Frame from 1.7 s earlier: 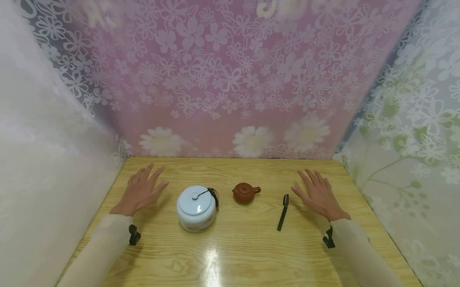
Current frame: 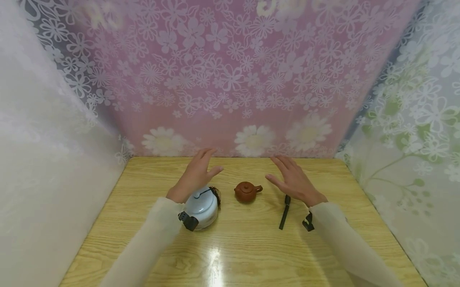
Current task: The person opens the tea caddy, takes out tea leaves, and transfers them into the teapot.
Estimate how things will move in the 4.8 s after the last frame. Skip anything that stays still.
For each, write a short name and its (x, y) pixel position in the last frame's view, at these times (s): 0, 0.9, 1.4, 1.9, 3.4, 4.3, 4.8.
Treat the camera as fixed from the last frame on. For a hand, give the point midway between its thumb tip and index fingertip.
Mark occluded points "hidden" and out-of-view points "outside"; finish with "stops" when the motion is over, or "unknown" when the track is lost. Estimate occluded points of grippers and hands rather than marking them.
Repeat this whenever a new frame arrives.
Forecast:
small brown clay teapot lid: (246, 187) (246, 187) (246, 187) (246, 187) (246, 187) (255, 190) (258, 202)
left hand: (225, 157) (245, 165) (245, 174) (245, 179) (247, 186) stops
right hand: (273, 167) (264, 167) (259, 170) (255, 176) (250, 184) (259, 190) (262, 202)

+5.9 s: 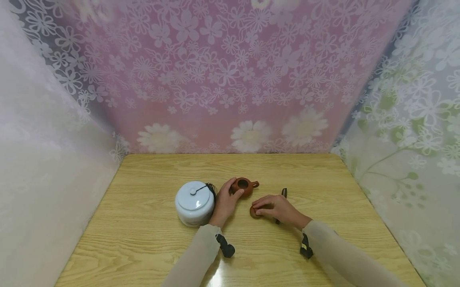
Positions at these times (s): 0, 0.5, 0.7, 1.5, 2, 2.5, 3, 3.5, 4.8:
left hand: (244, 182) (244, 181) (247, 177) (232, 157) (208, 162) (196, 178) (193, 191) stops
right hand: (259, 209) (260, 204) (262, 196) (245, 176) (227, 174) (214, 180) (200, 190) (194, 194) (192, 192)

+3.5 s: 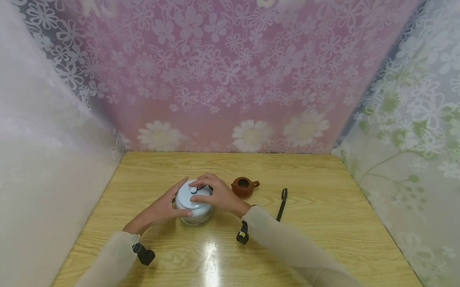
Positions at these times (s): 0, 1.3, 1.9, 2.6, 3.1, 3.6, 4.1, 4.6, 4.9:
white tea caddy lid with tassel: (193, 194) (193, 193) (193, 192) (193, 192) (193, 192) (198, 196) (211, 211) (217, 230) (219, 234)
right hand: (195, 193) (193, 190) (193, 190) (192, 189) (194, 191) (199, 194) (212, 209) (218, 228) (220, 232)

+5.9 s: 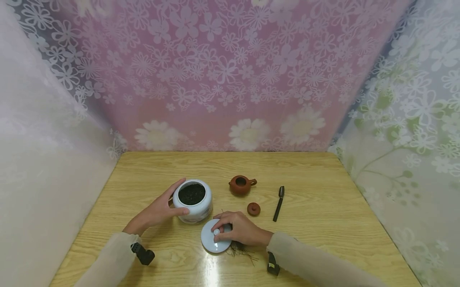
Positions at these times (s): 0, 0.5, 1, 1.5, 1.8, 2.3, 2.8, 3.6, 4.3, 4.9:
dark tea scoop: (279, 204) (279, 204) (279, 204) (279, 204) (279, 205) (280, 200) (284, 196) (289, 195) (292, 187) (287, 173)
right hand: (218, 235) (229, 220) (250, 208) (267, 207) (271, 208) (278, 208) (293, 200) (305, 194) (308, 184) (306, 171)

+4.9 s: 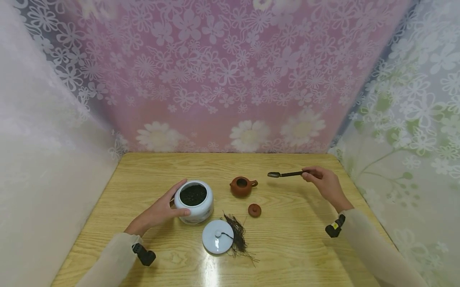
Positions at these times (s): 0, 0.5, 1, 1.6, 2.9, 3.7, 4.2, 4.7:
dark tea scoop: (288, 174) (275, 166) (252, 164) (233, 168) (205, 186) (203, 188) (205, 188) (207, 186)
right hand: (306, 172) (293, 163) (274, 159) (254, 161) (213, 185) (210, 188) (212, 187) (218, 181)

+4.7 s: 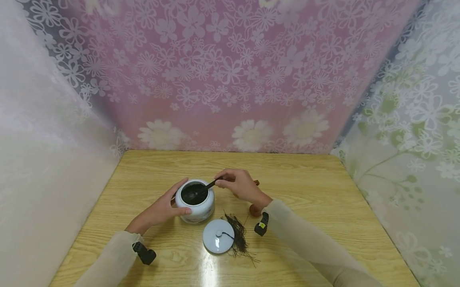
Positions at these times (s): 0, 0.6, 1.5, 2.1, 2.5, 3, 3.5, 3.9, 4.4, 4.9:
dark tea scoop: (209, 186) (213, 183) (229, 172) (249, 170) (257, 173) (262, 175) (262, 178) (261, 178) (260, 176) (258, 175)
scoopful of dark tea leaves: hidden (195, 192) (213, 176) (232, 172) (241, 174) (246, 178) (246, 181) (245, 182) hidden hidden
right hand: (220, 181) (229, 176) (249, 167) (268, 166) (276, 169) (279, 171) (277, 173) (275, 173) stops

